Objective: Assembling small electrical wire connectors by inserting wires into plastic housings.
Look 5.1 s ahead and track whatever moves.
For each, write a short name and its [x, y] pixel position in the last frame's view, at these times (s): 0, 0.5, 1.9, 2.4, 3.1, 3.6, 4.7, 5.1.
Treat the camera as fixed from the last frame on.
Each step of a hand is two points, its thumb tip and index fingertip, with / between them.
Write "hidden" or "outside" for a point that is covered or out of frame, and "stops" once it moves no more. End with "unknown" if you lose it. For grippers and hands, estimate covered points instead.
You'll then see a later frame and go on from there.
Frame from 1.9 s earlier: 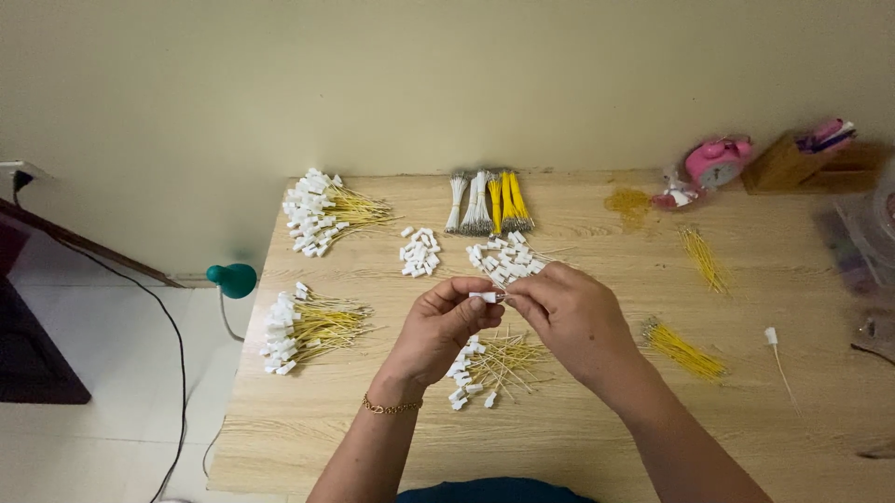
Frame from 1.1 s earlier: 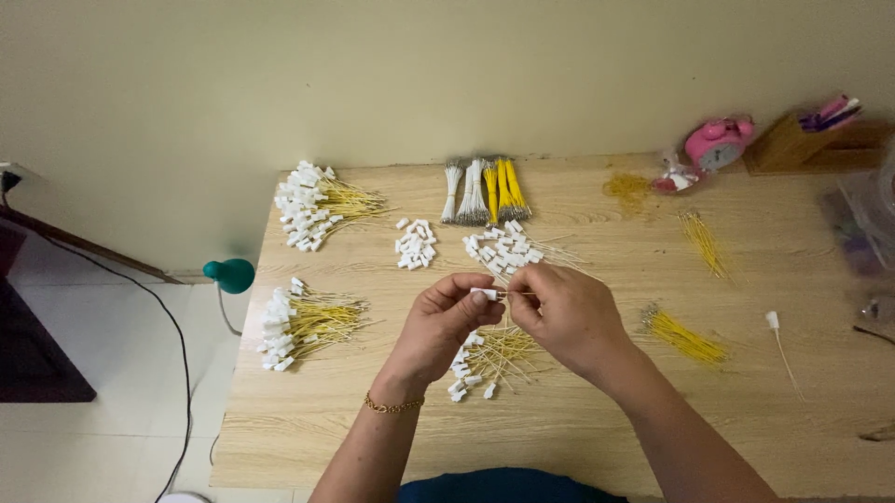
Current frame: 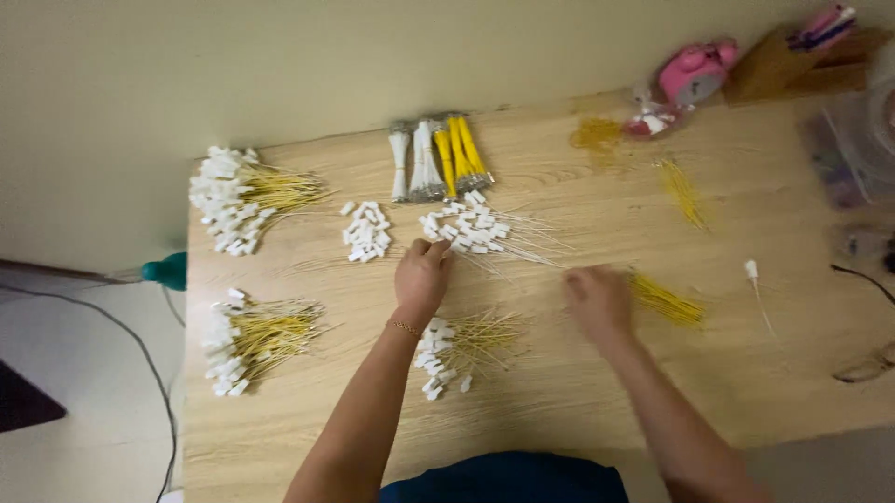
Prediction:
white connector with wire: hidden hidden [430, 329] [423, 374] [431, 364] [449, 348] hidden hidden
small bunch of yellow wires: hidden [663, 298] [538, 321] [475, 380] [487, 378] [482, 345] [509, 286] [509, 279]
left hand: [448, 259]/[447, 246] [465, 259]/[467, 256] [437, 340]/[428, 308] [413, 385]/[413, 353] [420, 373]/[420, 343] [442, 348]/[440, 327] [431, 275]/[427, 256] [436, 279]/[430, 265]
right hand: [569, 289]/[568, 281] [659, 301]/[661, 289] [509, 337]/[508, 327] [454, 397]/[451, 385] [475, 395]/[462, 378] [473, 366]/[472, 356] [509, 290]/[508, 291] [491, 293]/[491, 285]

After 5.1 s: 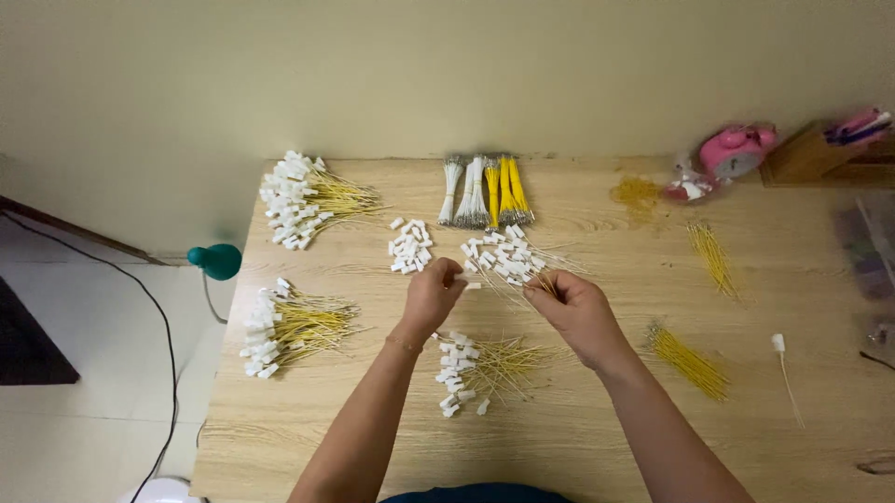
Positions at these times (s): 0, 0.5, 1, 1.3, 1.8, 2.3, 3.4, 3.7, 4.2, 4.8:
white connector with wire: [460, 277] [471, 303] [478, 330] [480, 328] [486, 334] [487, 329] [489, 305] [489, 305] hidden hidden
white connector with wire: hidden hidden hidden hidden hidden hidden [470, 287] [457, 279] [467, 325] [478, 342]
small bunch of yellow wires: [545, 285] [528, 315] [534, 342] [535, 344] [529, 342] [521, 327] [544, 310] [531, 303] [512, 321] [520, 335]
left hand: [465, 288]/[460, 274] [463, 304]/[461, 287] [469, 331]/[465, 308] [473, 333]/[474, 301] [481, 339]/[480, 308] [484, 330]/[480, 311] [471, 295]/[469, 285] [464, 288]/[462, 275] [473, 323]/[475, 313] [472, 336]/[479, 321]
right hand: [527, 295]/[526, 289] [509, 328]/[508, 316] [521, 356]/[523, 348] [523, 357]/[525, 349] [517, 355]/[516, 348] [506, 338]/[508, 338] [547, 311]/[542, 315] [531, 306]/[528, 304] [514, 329]/[504, 323] [502, 352]/[500, 336]

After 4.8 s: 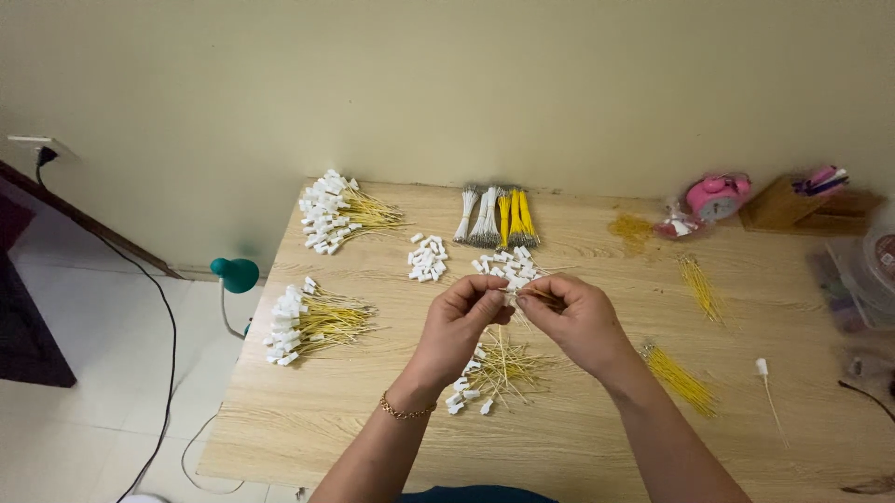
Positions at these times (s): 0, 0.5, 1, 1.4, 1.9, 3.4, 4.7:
white connector with wire: hidden hidden hidden hidden hidden [477, 301] [493, 310]
small bunch of yellow wires: [538, 295] [545, 299] [542, 300] [532, 304] [526, 302] [525, 307] [532, 312]
left hand: [500, 293]/[505, 284] [490, 287]/[498, 279] [491, 290]/[494, 287] [498, 293]/[498, 294] [497, 297]/[496, 297] [461, 295]/[466, 297] [479, 305]/[484, 303]
right hand: [523, 308]/[521, 297] [526, 309]/[530, 300] [532, 312]/[527, 305] [532, 312]/[532, 307] [521, 310]/[524, 305] [509, 315]/[508, 309] [516, 325]/[514, 315]

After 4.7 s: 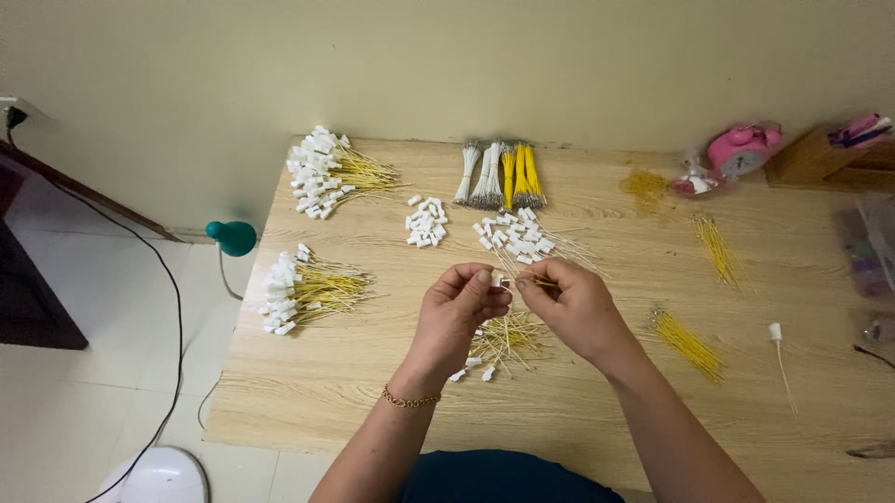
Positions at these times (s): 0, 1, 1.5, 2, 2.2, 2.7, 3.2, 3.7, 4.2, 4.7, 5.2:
white connector with wire: [501, 273] [501, 273] [501, 273] [471, 298] hidden hidden hidden hidden hidden hidden hidden
small bunch of yellow wires: [538, 282] [518, 289] [532, 272] [537, 278] [539, 280] [543, 285] [538, 267] [550, 254] [522, 266] [498, 288] [540, 277]
left hand: [482, 274]/[487, 271] [493, 284]/[495, 283] [489, 330]/[484, 324] [483, 363]/[468, 304] [482, 340]/[463, 286] [483, 250]/[489, 239] [482, 248]/[483, 242] [514, 242]/[520, 226] [481, 277]/[490, 278] [486, 287]/[493, 288] [466, 253]/[469, 245]
right hand: [521, 295]/[519, 285] [514, 293]/[520, 290] [532, 274]/[533, 285] [482, 311]/[482, 304] [496, 304]/[491, 304] [540, 291]/[540, 282] [536, 273]/[539, 273] [539, 261]/[542, 254] [520, 268]/[512, 261] [500, 290]/[497, 287] [537, 283]/[534, 281]

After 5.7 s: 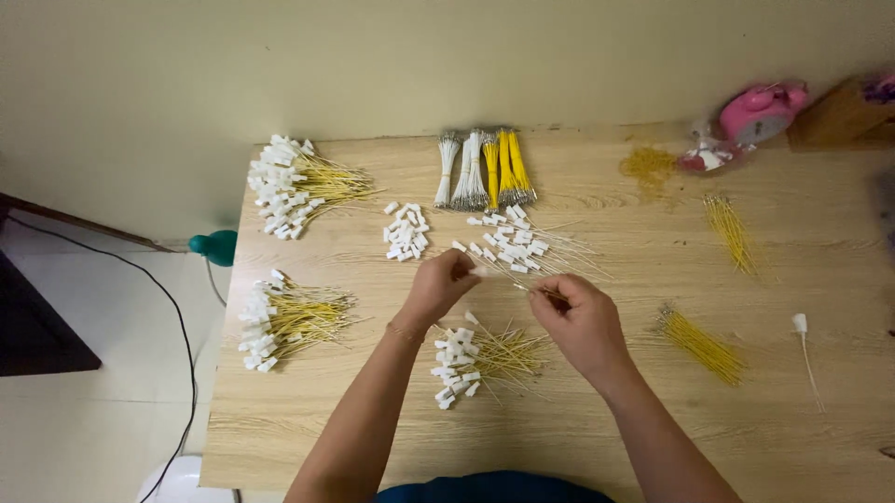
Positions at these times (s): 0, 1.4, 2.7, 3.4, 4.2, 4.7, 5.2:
white connector with wire: [478, 271] [471, 325] hidden hidden hidden hidden hidden
white connector with wire: [459, 246] [459, 246] [462, 254] [468, 312] [487, 310] [488, 312] hidden
small bunch of yellow wires: [543, 292] [508, 337] [527, 279] [496, 343] [508, 329] [506, 319] hidden
left hand: [479, 283]/[472, 269] [463, 328]/[462, 308] [464, 268]/[463, 254] [446, 320]/[459, 298] [467, 313]/[473, 297] [479, 312]/[483, 300] [489, 295]/[480, 271]
right hand: [531, 298]/[531, 294] [498, 350]/[498, 343] [526, 286]/[525, 282] [507, 351]/[502, 349] [516, 334]/[515, 334] [509, 320]/[513, 320] [511, 345]/[504, 336]

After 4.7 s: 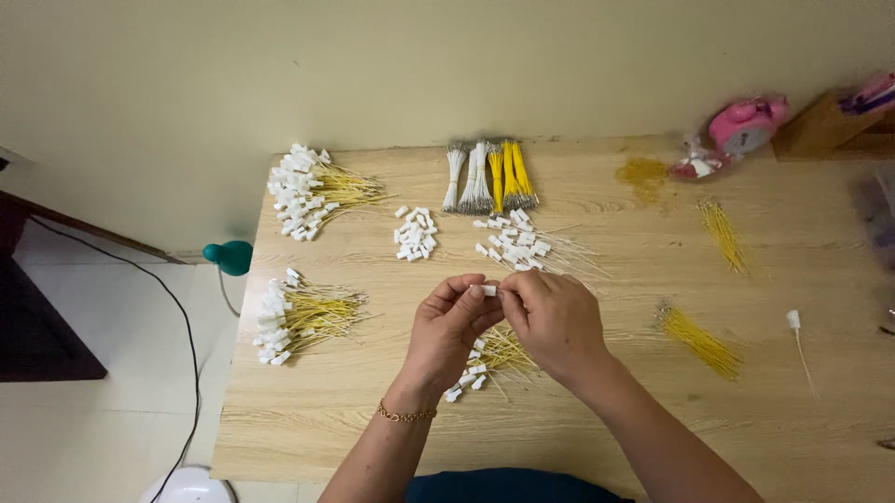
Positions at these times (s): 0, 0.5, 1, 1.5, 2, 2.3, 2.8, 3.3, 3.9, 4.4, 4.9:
white connector with wire: hidden hidden [485, 256] [461, 267] [464, 285] [468, 289] [473, 294] [477, 297] [473, 298] [515, 237] [461, 287]
small bunch of yellow wires: hidden hidden hidden hidden hidden hidden hidden [679, 310] [721, 271] [539, 306] [514, 292]
left hand: [477, 288]/[481, 279] [486, 286]/[478, 265] [485, 264]/[485, 256] [469, 270]/[468, 257] [467, 294]/[465, 285] [472, 297]/[470, 287] [473, 301]/[473, 289] [479, 306]/[477, 296] [473, 311]/[470, 294] [504, 238]/[508, 226] [462, 298]/[459, 285]
right hand: [504, 291]/[508, 292] [506, 333]/[500, 326] [680, 318]/[684, 311] [696, 334]/[703, 331] [702, 329]/[710, 332] [697, 319]/[698, 320] [700, 317]/[699, 313] [668, 321]/[678, 325] [724, 286]/[722, 284] [554, 318]/[545, 320] [520, 303]/[510, 297]

